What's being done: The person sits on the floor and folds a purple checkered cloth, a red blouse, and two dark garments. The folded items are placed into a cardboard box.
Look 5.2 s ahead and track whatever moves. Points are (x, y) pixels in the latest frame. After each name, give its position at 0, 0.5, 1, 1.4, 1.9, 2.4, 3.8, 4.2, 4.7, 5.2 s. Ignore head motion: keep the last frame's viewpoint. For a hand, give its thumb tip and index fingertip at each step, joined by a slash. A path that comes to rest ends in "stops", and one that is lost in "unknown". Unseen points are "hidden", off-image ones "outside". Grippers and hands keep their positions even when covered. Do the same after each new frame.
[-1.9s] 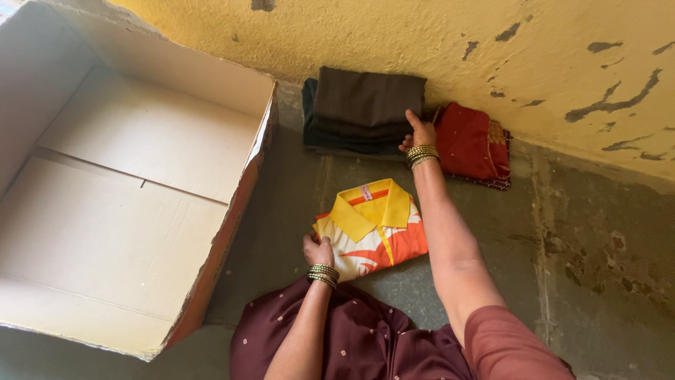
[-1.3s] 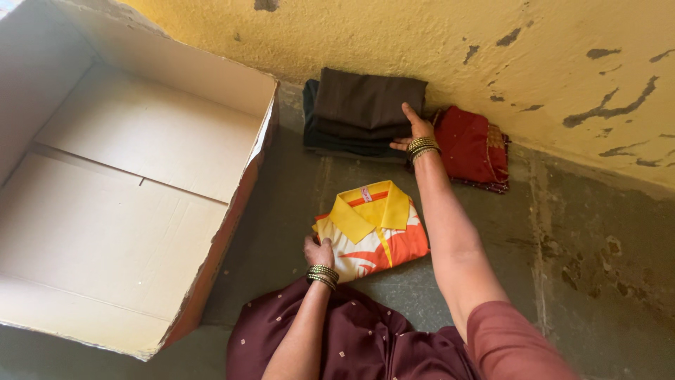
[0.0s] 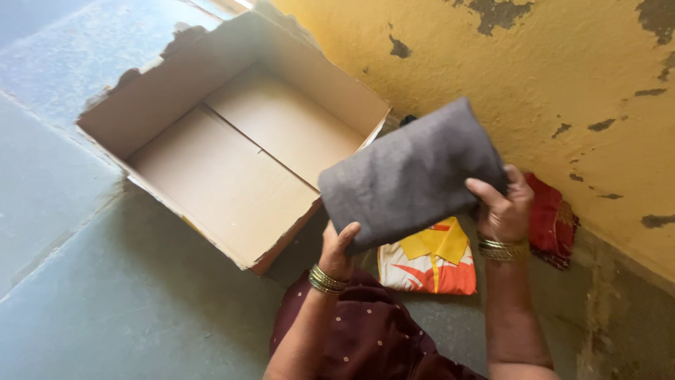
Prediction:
folded dark grey garment: (411, 175) (307, 153) (306, 157) (302, 150) stops
folded dark teal garment: (443, 156) (443, 156) (443, 156) (443, 156) (443, 156) (443, 156) (445, 147) (445, 147) (460, 141) (424, 247)
left hand: (353, 224)/(354, 205) (290, 183)/(272, 168) (302, 190)/(270, 192) (295, 173)/(277, 163) (366, 243)/(361, 237) (370, 248)/(369, 247) (371, 248)/(370, 249) (372, 249)/(372, 251) (375, 239)/(372, 246) (362, 218)/(392, 230)
right hand: (472, 184)/(487, 167) (354, 140)/(360, 113) (365, 121)/(364, 96) (405, 178)/(409, 164) (403, 249)/(418, 229) (405, 253)/(421, 234) (507, 161)/(489, 171) (485, 160)/(481, 167) (488, 161)/(496, 158) (496, 247)/(492, 226)

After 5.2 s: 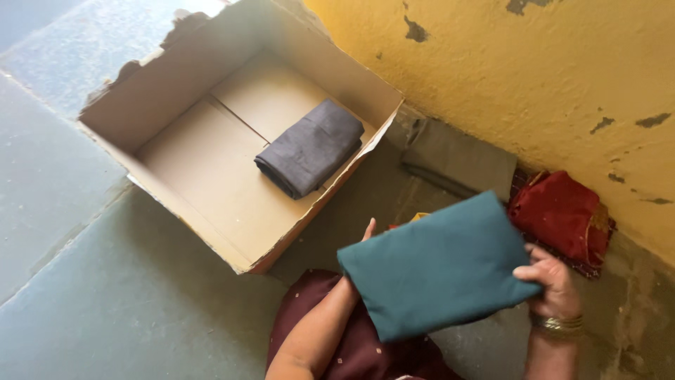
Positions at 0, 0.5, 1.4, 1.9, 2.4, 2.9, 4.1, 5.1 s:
folded dark grey garment: (310, 149) (310, 149) (310, 149) (310, 149) (310, 149) (312, 148) (285, 128) (302, 115)
folded dark teal garment: (438, 266) (416, 293) (329, 241) (450, 255) (426, 256) (426, 259) (427, 257) (421, 247)
left hand: (374, 226)/(405, 239) (314, 290)/(367, 281) (297, 296)/(279, 271) (407, 278)/(402, 254) (312, 188)/(297, 178) (285, 160)/(276, 183) (277, 122)/(271, 132) (332, 131)/(331, 142)
right hand: (520, 269)/(517, 245) (496, 275)/(490, 256) (405, 218)/(402, 175) (526, 250)/(538, 233) (475, 260)/(485, 250) (478, 264)/(487, 255) (479, 262)/(486, 252) (469, 252)/(476, 243)

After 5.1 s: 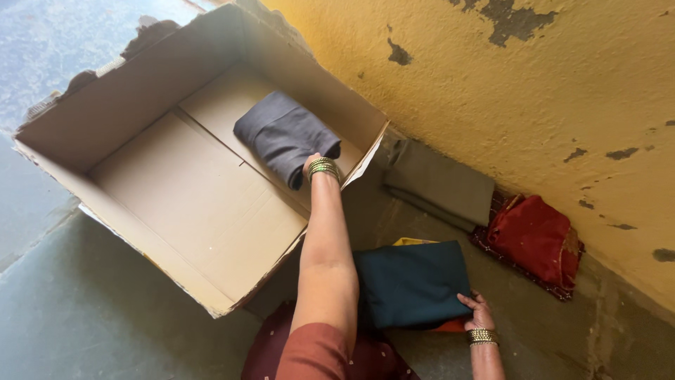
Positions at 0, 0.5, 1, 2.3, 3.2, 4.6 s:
folded dark grey garment: (287, 137) (296, 140) (299, 143) (312, 151) stops
folded dark teal garment: (409, 285) (407, 288) (406, 288) (437, 311) (287, 170) (255, 202)
left hand: (318, 155)/(315, 166) (295, 153)/(278, 161) (305, 170)/(304, 174) (315, 284)/(368, 290) (265, 213)/(269, 206) (241, 217)/(212, 217)
right hand: (456, 290)/(462, 279) (460, 294)/(466, 282) (457, 294)/(465, 284) (540, 336)/(521, 289) (452, 262)/(434, 256) (441, 301)/(436, 296)

